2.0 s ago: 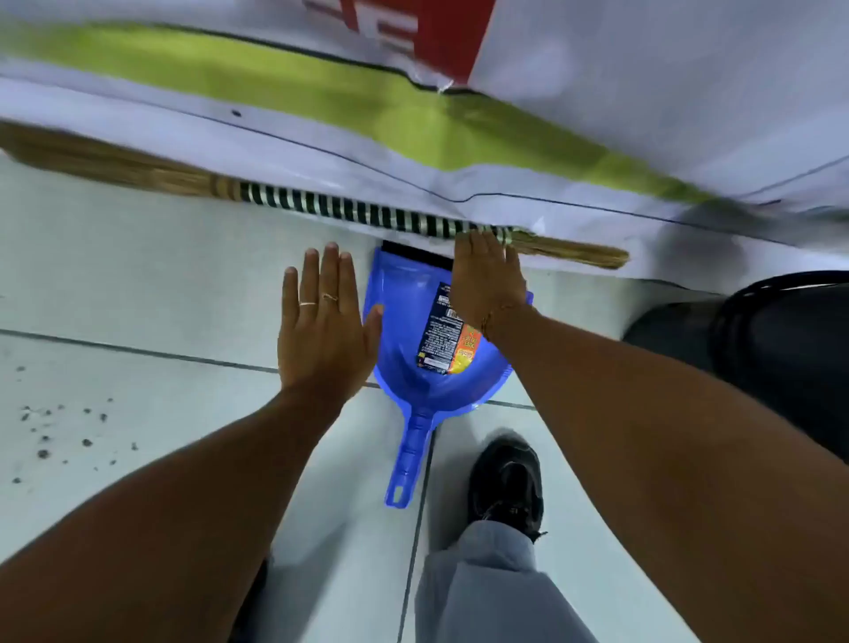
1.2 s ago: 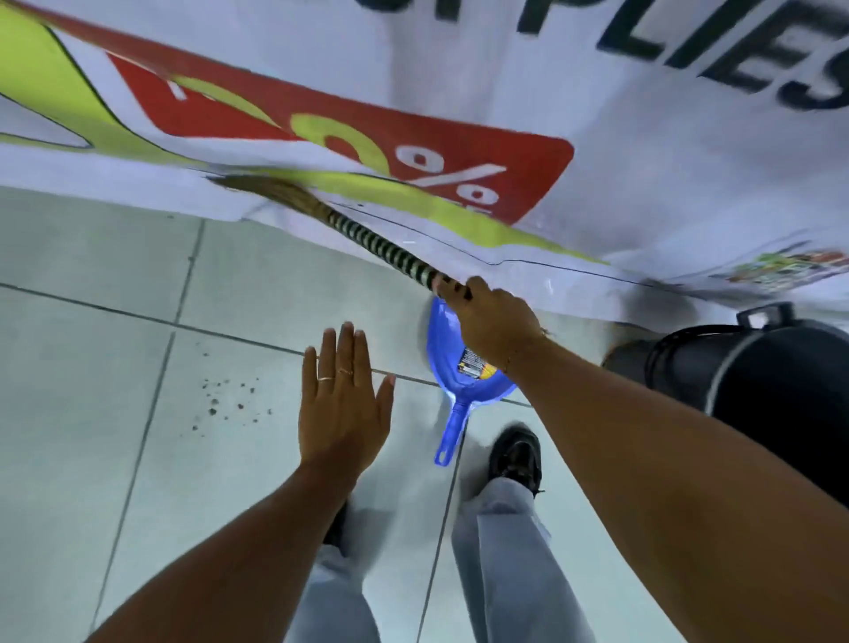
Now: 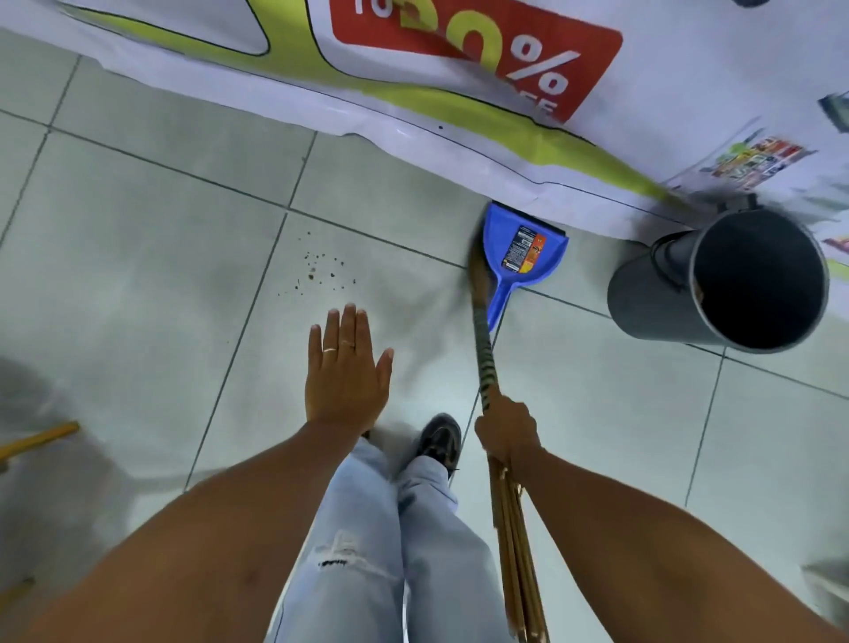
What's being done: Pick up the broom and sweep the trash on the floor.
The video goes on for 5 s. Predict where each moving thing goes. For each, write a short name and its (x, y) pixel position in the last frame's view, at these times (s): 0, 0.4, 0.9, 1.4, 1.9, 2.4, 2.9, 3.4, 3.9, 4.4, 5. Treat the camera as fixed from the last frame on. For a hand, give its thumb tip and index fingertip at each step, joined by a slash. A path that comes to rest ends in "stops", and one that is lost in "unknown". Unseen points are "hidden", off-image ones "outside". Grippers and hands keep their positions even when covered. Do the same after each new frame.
straw broom with striped handle: (484, 351) (380, 367) (294, 232) (353, 176) (356, 151) (353, 153) (367, 204) (209, 428) (195, 385) (188, 452) (291, 368)
left hand: (386, 352)/(352, 324) (325, 382)/(297, 359) (244, 295)/(218, 268) (305, 219)/(280, 194) (322, 192)/(292, 171) (331, 205)/(301, 198) (316, 252)/(291, 246) (183, 378)/(164, 358) (138, 376)/(111, 350) (162, 382)/(136, 355) (218, 372)/(192, 339)
right hand: (483, 419)/(488, 395) (405, 429)/(405, 410) (363, 323)/(371, 280) (415, 236)/(415, 232) (481, 218)/(455, 207) (424, 180)/(415, 181) (503, 241)/(466, 231) (265, 455)/(265, 444) (226, 440)/(237, 432) (279, 514)/(268, 485) (384, 450)/(370, 419)

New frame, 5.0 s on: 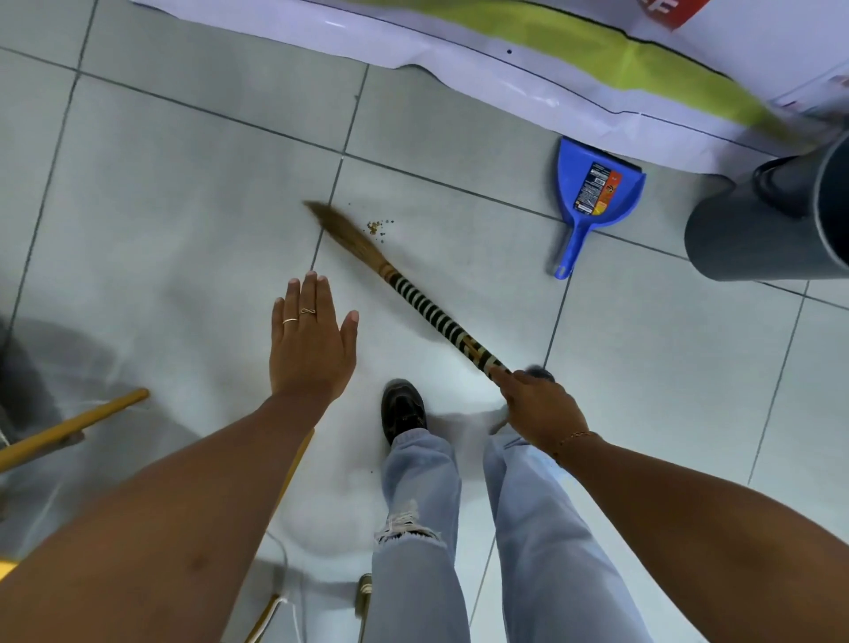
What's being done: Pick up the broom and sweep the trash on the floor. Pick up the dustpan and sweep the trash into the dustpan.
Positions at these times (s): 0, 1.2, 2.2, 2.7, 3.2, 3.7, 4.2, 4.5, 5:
straw broom with striped handle: (427, 309) (668, 194) (579, 221) (466, 223) (462, 274) (473, 282) (456, 330) (454, 296) (659, 166)
blue plastic dustpan: (594, 192) (594, 192) (545, 227) (386, 279) (330, 299) (323, 312) (324, 322) (330, 300) (550, 59)
small pile of brown crumbs: (375, 228) (375, 228) (375, 228) (375, 228) (368, 235) (334, 312) (335, 324) (329, 300) (510, 73)
left hand: (348, 317)/(314, 283) (573, 223)/(541, 201) (539, 281)/(517, 276) (380, 347)/(361, 345) (312, 356)/(297, 347) (298, 374)/(281, 356) (304, 386)/(288, 369) (324, 370)/(308, 359) (500, 178)/(477, 156)
right hand: (513, 395)/(489, 366) (698, 279)/(701, 293) (623, 264)/(615, 248) (484, 258)/(485, 232) (490, 292)/(483, 280) (500, 305)/(491, 288) (488, 348)/(475, 333) (480, 325)/(478, 301) (668, 220)/(682, 191)

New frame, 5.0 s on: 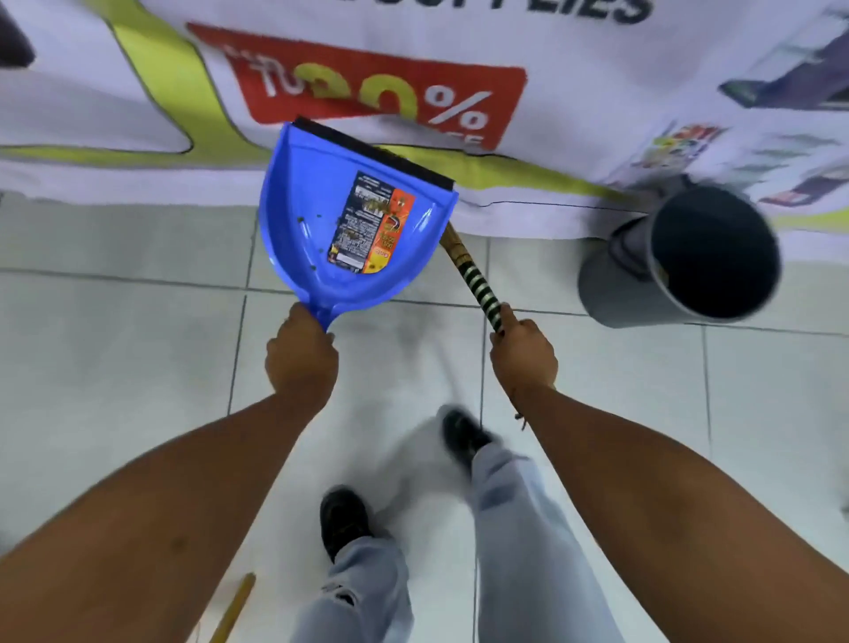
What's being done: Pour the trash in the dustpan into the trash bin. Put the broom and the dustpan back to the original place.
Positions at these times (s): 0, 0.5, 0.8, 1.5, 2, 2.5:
straw broom with striped handle: (478, 285) (611, 317) (640, 317) (593, 284) (450, 170) (397, 192)
blue plastic dustpan: (352, 225) (772, 229) (803, 202) (678, 163) (424, 245) (435, 240)
small pile of brown crumbs: (353, 216) (667, 266) hidden hidden hidden hidden
left hand: (327, 334)/(303, 318) (660, 257)/(650, 239) (716, 239)/(700, 265) (569, 242)/(565, 234) (372, 342)/(366, 326) (424, 304)/(411, 301)
right hand: (495, 332)/(504, 302) (645, 340)/(634, 323) (668, 333)/(657, 316) (623, 307)/(619, 303) (489, 177)/(478, 172) (464, 216)/(452, 195)

